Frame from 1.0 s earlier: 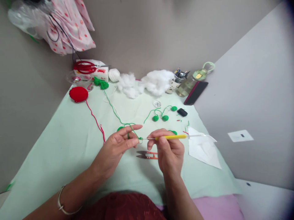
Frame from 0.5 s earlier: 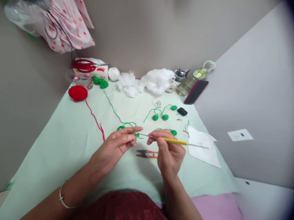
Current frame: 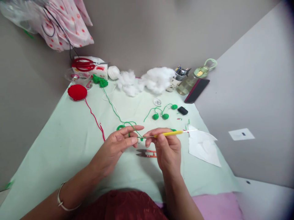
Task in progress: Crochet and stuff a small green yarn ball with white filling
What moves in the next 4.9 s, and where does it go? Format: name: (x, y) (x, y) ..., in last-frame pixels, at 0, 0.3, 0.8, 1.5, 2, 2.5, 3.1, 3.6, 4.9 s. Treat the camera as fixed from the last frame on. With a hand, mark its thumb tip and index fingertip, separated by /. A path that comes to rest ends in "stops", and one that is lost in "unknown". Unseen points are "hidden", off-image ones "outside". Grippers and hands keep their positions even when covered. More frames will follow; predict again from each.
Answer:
yellow-handled crochet hook: (169, 134) (145, 168) (167, 144) (174, 143) (176, 142) (169, 134) (169, 140) (170, 134) (143, 167)
right hand: (157, 135)/(151, 135) (143, 148)/(134, 144) (151, 139)/(145, 138) (157, 140)/(149, 138) (159, 138)/(153, 136) (159, 135)/(151, 136) (152, 138)/(145, 137) (160, 134)/(154, 136) (142, 148)/(131, 144)

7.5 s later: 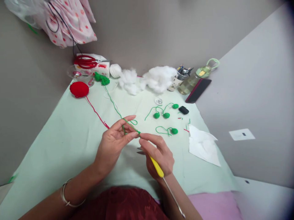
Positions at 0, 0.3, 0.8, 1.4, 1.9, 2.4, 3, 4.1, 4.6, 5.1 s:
yellow-handled crochet hook: (158, 168) (150, 169) (175, 137) (176, 136) (174, 138) (172, 136) (168, 138) (160, 163) (168, 134) (175, 148)
green crochet work in progress: (139, 133) (142, 138) (140, 138) (138, 135) (140, 139) (141, 137) (143, 139) (140, 140) (143, 144) (142, 140)
left hand: (138, 131)/(135, 117) (143, 136)/(140, 121) (140, 136)/(140, 123) (138, 133)/(142, 128) (140, 135)/(142, 128) (141, 135)/(141, 124) (145, 141)/(144, 126) (145, 140)/(148, 129) (143, 141)/(147, 131) (143, 137)/(144, 127)
right hand: (143, 147)/(137, 140) (144, 146)/(140, 140) (161, 134)/(155, 135) (163, 133)/(157, 132) (159, 137)/(151, 135) (158, 136)/(150, 135) (153, 136)/(147, 137) (146, 144)/(140, 140) (157, 136)/(153, 136) (156, 144)/(149, 139)

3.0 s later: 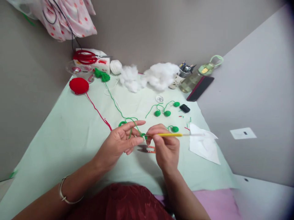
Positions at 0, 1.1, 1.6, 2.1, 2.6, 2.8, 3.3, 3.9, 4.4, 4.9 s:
yellow-handled crochet hook: (170, 135) (162, 161) (170, 131) (177, 146) (171, 131) (176, 139) (169, 156) (181, 142) (173, 138) (153, 170)
green crochet work in progress: (144, 136) (141, 137) (144, 141) (143, 138) (144, 137) (141, 140) (145, 140) (143, 137) (144, 143) (142, 140)
left hand: (146, 138)/(145, 123) (146, 137)/(149, 127) (144, 138)/(148, 128) (144, 135)/(145, 124) (145, 137)/(145, 124) (144, 138)/(143, 126) (147, 141)/(147, 125) (143, 137)/(147, 127) (145, 140)/(149, 129) (144, 136)/(147, 127)
right hand: (155, 133)/(149, 134) (147, 142)/(141, 137) (158, 133)/(154, 134) (157, 141)/(151, 137) (161, 134)/(154, 134) (161, 137)/(153, 136) (151, 142)/(144, 138) (160, 139)/(154, 136) (157, 137)/(152, 136) (145, 149)/(136, 147)

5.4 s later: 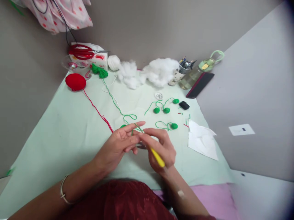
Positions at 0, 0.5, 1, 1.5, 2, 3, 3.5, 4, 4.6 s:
yellow-handled crochet hook: (158, 158) (169, 135) (152, 168) (155, 160) (170, 136) (158, 157) (170, 129) (174, 129) (176, 132)
green crochet work in progress: (142, 133) (144, 139) (141, 136) (140, 135) (143, 139) (141, 135) (142, 138) stops
left hand: (144, 134)/(146, 122) (145, 138)/(149, 127) (142, 132)/(143, 121) (144, 135)/(144, 121) (144, 136)/(148, 127) (144, 135)/(144, 122) (143, 135)/(148, 127) stops
right hand: (145, 141)/(139, 137) (154, 133)/(148, 133) (144, 147)/(135, 143) (145, 140)/(139, 137) (155, 134)/(148, 134) (146, 139)/(140, 135) (160, 130)/(154, 131) (164, 131)/(157, 133) (163, 133)/(156, 134)

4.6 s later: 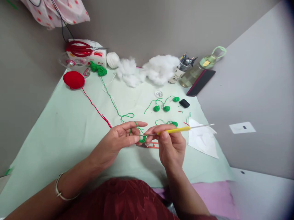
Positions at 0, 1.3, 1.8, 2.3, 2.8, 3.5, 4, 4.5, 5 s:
yellow-handled crochet hook: (176, 130) (169, 134) (170, 133) (175, 134) (172, 127) (171, 143) (172, 135) (147, 162) (155, 155)
green crochet work in progress: (143, 139) (142, 139) (144, 134) (140, 135) (142, 135) (142, 133) (142, 137) (141, 135) (140, 132)
left hand: (142, 137)/(147, 126) (143, 136)/(147, 126) (144, 134)/(146, 123) (140, 131)/(143, 123) (142, 132)/(144, 120) (142, 131)/(146, 123) (143, 134)/(147, 124) (142, 131)/(145, 122) (144, 130)/(147, 124)
right hand: (163, 132)/(156, 133) (154, 132)/(148, 132) (155, 131)/(149, 129) (158, 133)/(150, 132) (160, 129)/(154, 130) (154, 135)/(148, 132) (155, 132)/(150, 130) (143, 143)/(133, 141) (146, 138)/(139, 133)

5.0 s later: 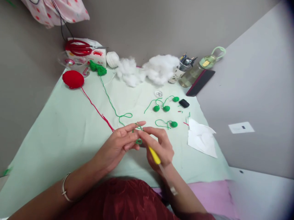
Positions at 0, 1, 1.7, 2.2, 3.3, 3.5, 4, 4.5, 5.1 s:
yellow-handled crochet hook: (154, 155) (148, 160) (173, 129) (172, 128) (161, 137) (162, 141) (161, 134) (164, 135) (167, 128)
green crochet work in progress: (140, 132) (141, 133) (139, 132) (139, 134) (140, 138) (141, 137) (141, 141) (142, 134) (139, 136)
left hand: (144, 130)/(147, 123) (142, 131)/(145, 122) (139, 129)/(143, 123) (140, 131)/(145, 122) (142, 133)/(141, 121) (141, 132)/(142, 124) (143, 137)/(146, 126) (141, 130)/(143, 123) (140, 130)/(142, 122)
right hand: (146, 138)/(139, 133) (144, 142)/(137, 138) (163, 127)/(157, 128) (162, 126)/(157, 127) (139, 134)/(142, 135) (142, 135)/(145, 135) (140, 136)/(143, 134) (149, 131)/(145, 129) (157, 127)/(150, 130)

